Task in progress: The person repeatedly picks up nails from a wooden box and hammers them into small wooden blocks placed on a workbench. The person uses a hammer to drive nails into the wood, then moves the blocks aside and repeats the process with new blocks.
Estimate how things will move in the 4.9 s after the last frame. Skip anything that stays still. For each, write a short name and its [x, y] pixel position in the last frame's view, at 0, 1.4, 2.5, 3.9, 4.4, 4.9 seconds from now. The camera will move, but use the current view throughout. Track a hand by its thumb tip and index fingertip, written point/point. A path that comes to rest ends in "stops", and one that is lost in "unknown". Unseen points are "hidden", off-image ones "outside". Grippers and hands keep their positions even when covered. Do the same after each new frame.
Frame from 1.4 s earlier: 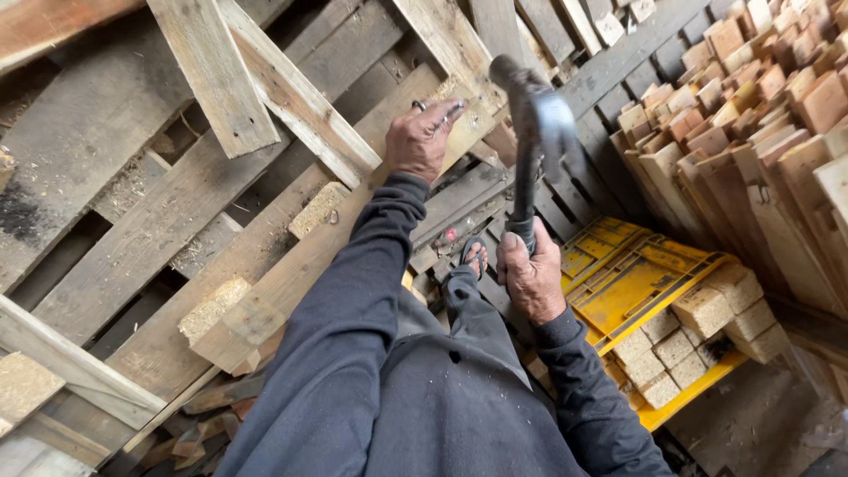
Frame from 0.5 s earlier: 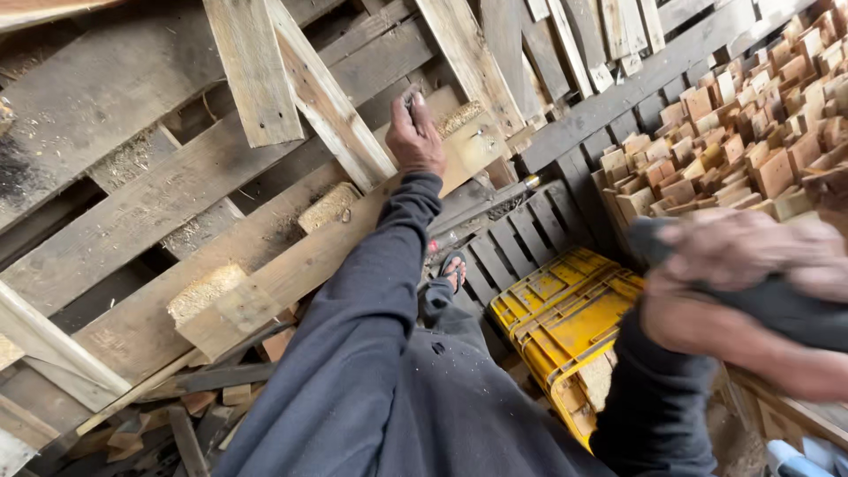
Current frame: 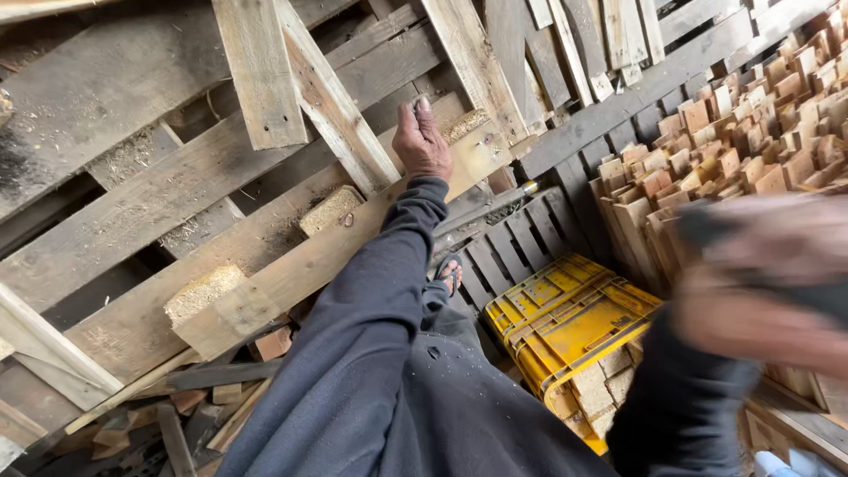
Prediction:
claw hammer with black grip: [782, 278] [78, 211] [202, 248] [202, 248] [202, 248] [124, 188]
long pale wooden plank: [344, 241] [344, 241] [357, 206] [366, 210] [343, 224] [343, 224]
handful of nails: [417, 110] hidden hidden hidden [289, 236] [276, 233]
chipboard spacer block: [330, 211] [330, 211] [332, 183] [329, 200] [332, 197] [336, 194]
left hand: [422, 95]/[424, 98] [261, 334]/[178, 307] [354, 245]/[298, 195] [357, 257]/[309, 204] [295, 231]/[301, 227] [272, 224]/[282, 222]
right hand: [775, 273]/[727, 268] [241, 184]/[233, 154] [353, 223]/[347, 172] [369, 241]/[350, 195] [281, 213]/[268, 200] [273, 179]/[281, 158]

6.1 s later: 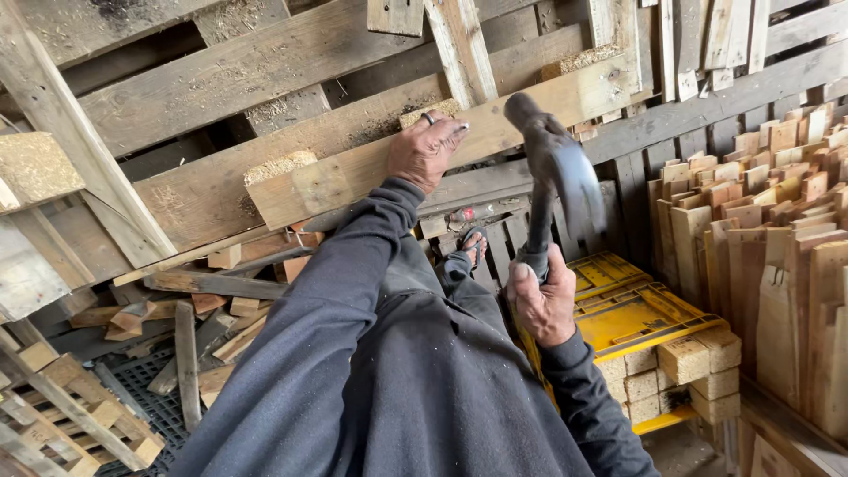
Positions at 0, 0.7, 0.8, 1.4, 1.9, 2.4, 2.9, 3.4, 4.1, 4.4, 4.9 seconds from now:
claw hammer with black grip: [545, 186] [506, 175] [566, 138] [834, 242] [732, 209] [527, 169] [503, 183] [492, 194] [492, 204] [485, 213] [472, 202]
handful of nails: [450, 133] [412, 120] [412, 117] [410, 111] [407, 108] [400, 96] [405, 151] [404, 155] [409, 142] [419, 142] [429, 147]
left hand: [464, 136]/[461, 129] [416, 104]/[417, 108] [417, 102]/[417, 103] [415, 101]/[415, 101] [409, 95]/[415, 93] [377, 67]/[395, 73] [394, 120]/[400, 117] [408, 130]/[405, 136] [424, 135]/[421, 144] [443, 145]/[436, 134] [453, 151]/[446, 139]
right hand: [517, 264]/[521, 267] [512, 232]/[516, 243] [559, 210]/[555, 231] [797, 283]/[758, 264] [590, 267]/[588, 248] [516, 228]/[517, 238] [494, 236]/[497, 247] [487, 249]/[491, 263] [483, 251]/[485, 264] [478, 258]/[481, 266] [478, 260]/[488, 267]

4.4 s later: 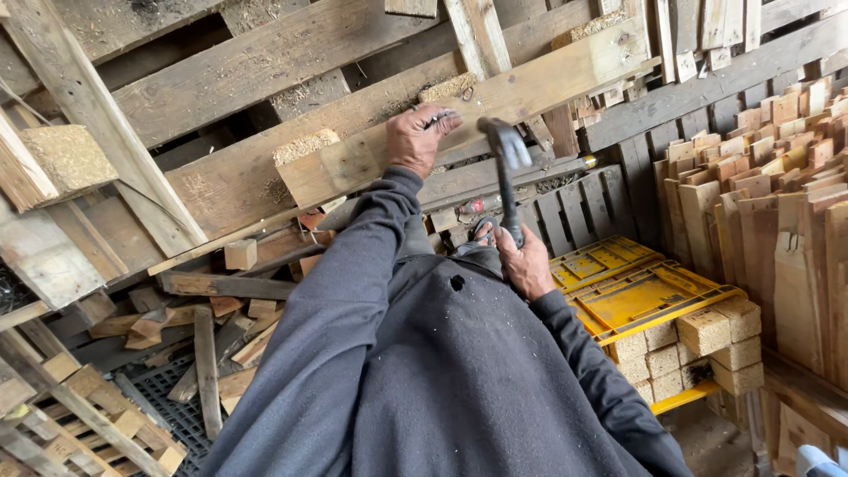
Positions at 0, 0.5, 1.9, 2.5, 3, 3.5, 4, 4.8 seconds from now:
claw hammer with black grip: [506, 182] [497, 167] [514, 164] [522, 139] [478, 122] [351, 72] [380, 61] [380, 61]
long pale wooden plank: [470, 117] [470, 117] [470, 117] [470, 117] [470, 117] [470, 117] [470, 117] [448, 101]
handful of nails: [437, 119] [446, 123] [386, 77] hidden hidden [302, 184] [297, 172] [290, 176]
chipboard spacer block: [306, 147] [306, 147] [306, 147] [306, 147] [306, 147] [306, 147] [306, 147] [305, 123]
left hand: [460, 120]/[453, 110] [471, 125]/[463, 115] [388, 59]/[387, 56] [377, 50]/[370, 31] [286, 189]/[284, 185] [307, 169]/[301, 160] [304, 158]/[297, 155] [299, 162]/[296, 162]
right hand: [500, 230]/[502, 238] [502, 227]/[511, 235] [515, 203]/[517, 211] [527, 196]/[536, 207] [493, 188]/[500, 188] [407, 101]/[410, 67] [392, 186]/[387, 140] [341, 162]/[331, 112]

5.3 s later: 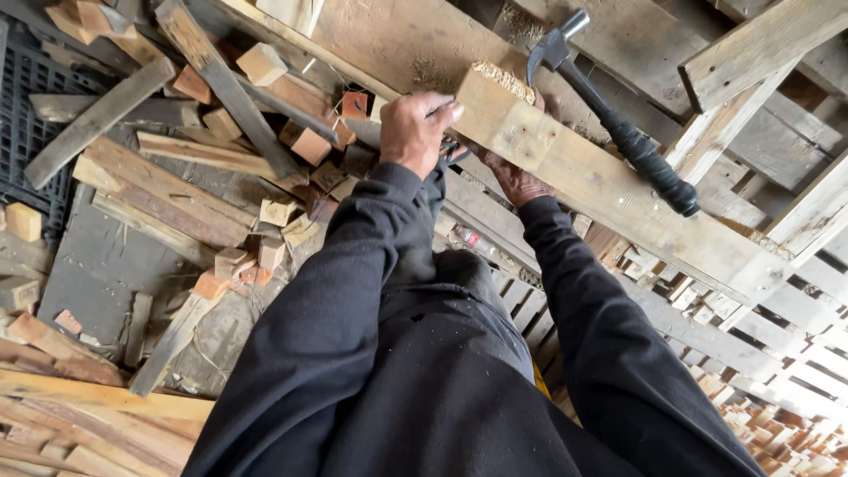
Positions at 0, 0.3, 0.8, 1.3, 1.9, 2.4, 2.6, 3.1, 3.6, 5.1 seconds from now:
claw hammer with black grip: [603, 113] [603, 113] [603, 113] [610, 71] [488, 219] [520, 183] [523, 179] [511, 181] [515, 181] [578, 158]
handful of nails: [439, 109] [439, 109] [441, 112] [447, 114] hidden hidden hidden [424, 142] [444, 141] [476, 100]
left hand: [458, 103]/[453, 95] [459, 108]/[456, 101] [464, 104]/[454, 116] [470, 111]/[457, 121] [476, 90]/[458, 98] [465, 100]/[462, 98] [464, 110]/[455, 100] [425, 111]/[442, 102] [436, 102]/[448, 113] [491, 96]/[483, 96]
right hand: [467, 149]/[509, 98] [477, 143]/[514, 98] [585, 180]/[592, 164] [626, 144]/[637, 140] [539, 272]/[544, 233] [524, 256]/[532, 243] [519, 239]/[517, 239] [508, 253]/[514, 251] [511, 249]/[510, 245] [558, 252]/[542, 240]

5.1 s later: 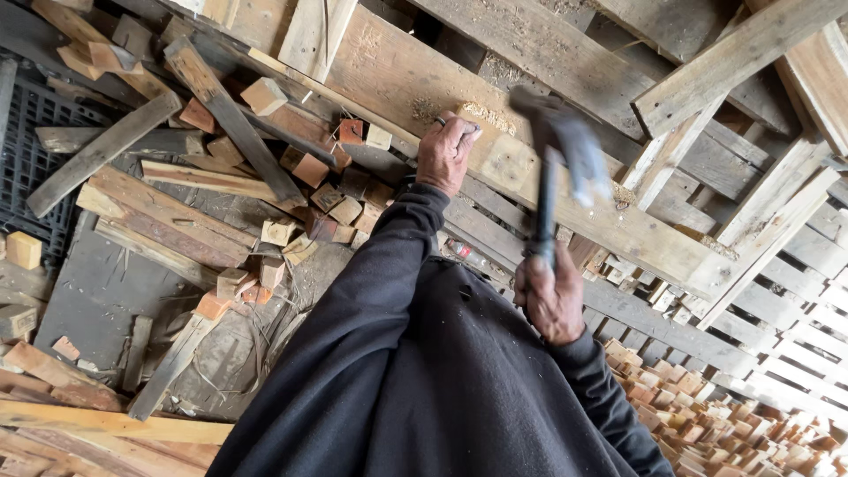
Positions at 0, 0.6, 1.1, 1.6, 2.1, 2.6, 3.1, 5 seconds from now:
claw hammer with black grip: [550, 183] [530, 191] [524, 189] [515, 177] [512, 181] [516, 171] [544, 207] [527, 207]
handful of nails: [464, 134] [456, 135] hidden hidden hidden hidden [426, 141] hidden
left hand: [476, 130]/[469, 130] [461, 130]/[462, 127] [420, 81]/[425, 72] [420, 82]/[404, 69] [392, 101]/[403, 82] [413, 93]/[408, 88] [448, 117]/[449, 125] [442, 82]/[433, 84]
right hand: [537, 260]/[525, 250] [525, 255]/[522, 267] [522, 250]/[523, 263] [526, 224]/[530, 235] [526, 216]/[531, 220] [527, 219]/[537, 223] [532, 257]/[536, 255] [543, 255]/[550, 257]

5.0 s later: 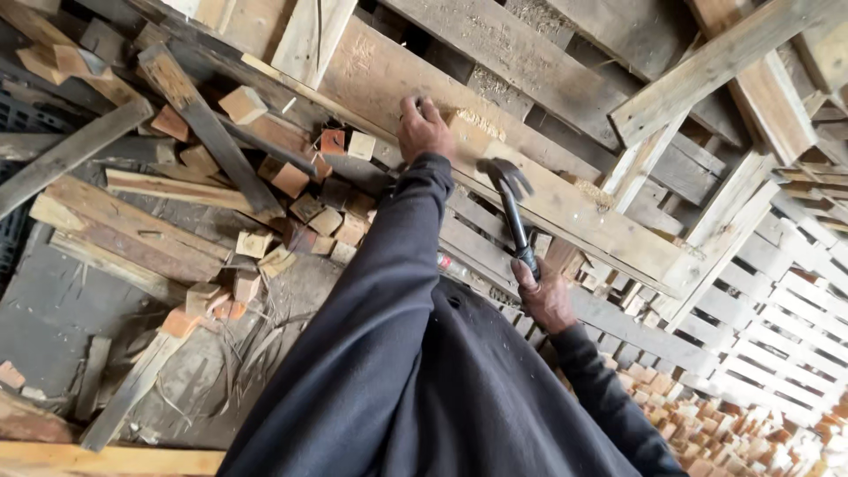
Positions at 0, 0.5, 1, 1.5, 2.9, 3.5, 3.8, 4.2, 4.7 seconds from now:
claw hammer with black grip: [511, 212] [509, 218] [517, 216] [560, 107] [548, 142] stops
long pale wooden plank: [570, 212] [570, 212] [570, 212] [581, 217] outside stops
chipboard spacer block: [480, 125] [480, 125] [480, 125] [468, 142] hidden hidden hidden hidden hidden
pale chipboard cube: hidden hidden hidden outside outside outside outside outside [529, 146]
tan chipboard cube: hidden hidden hidden outside outside outside outside outside [622, 182]
left hand: [428, 94]/[418, 97] [423, 94]/[420, 100] [431, 93]/[426, 96] [547, 216]/[533, 193] outside outside outside outside [528, 165]/[570, 74]
right hand: [528, 258]/[534, 260] [519, 262]/[524, 264] [511, 267]/[510, 276] [598, 151]/[612, 125] outside outside outside outside [630, 197]/[651, 178]

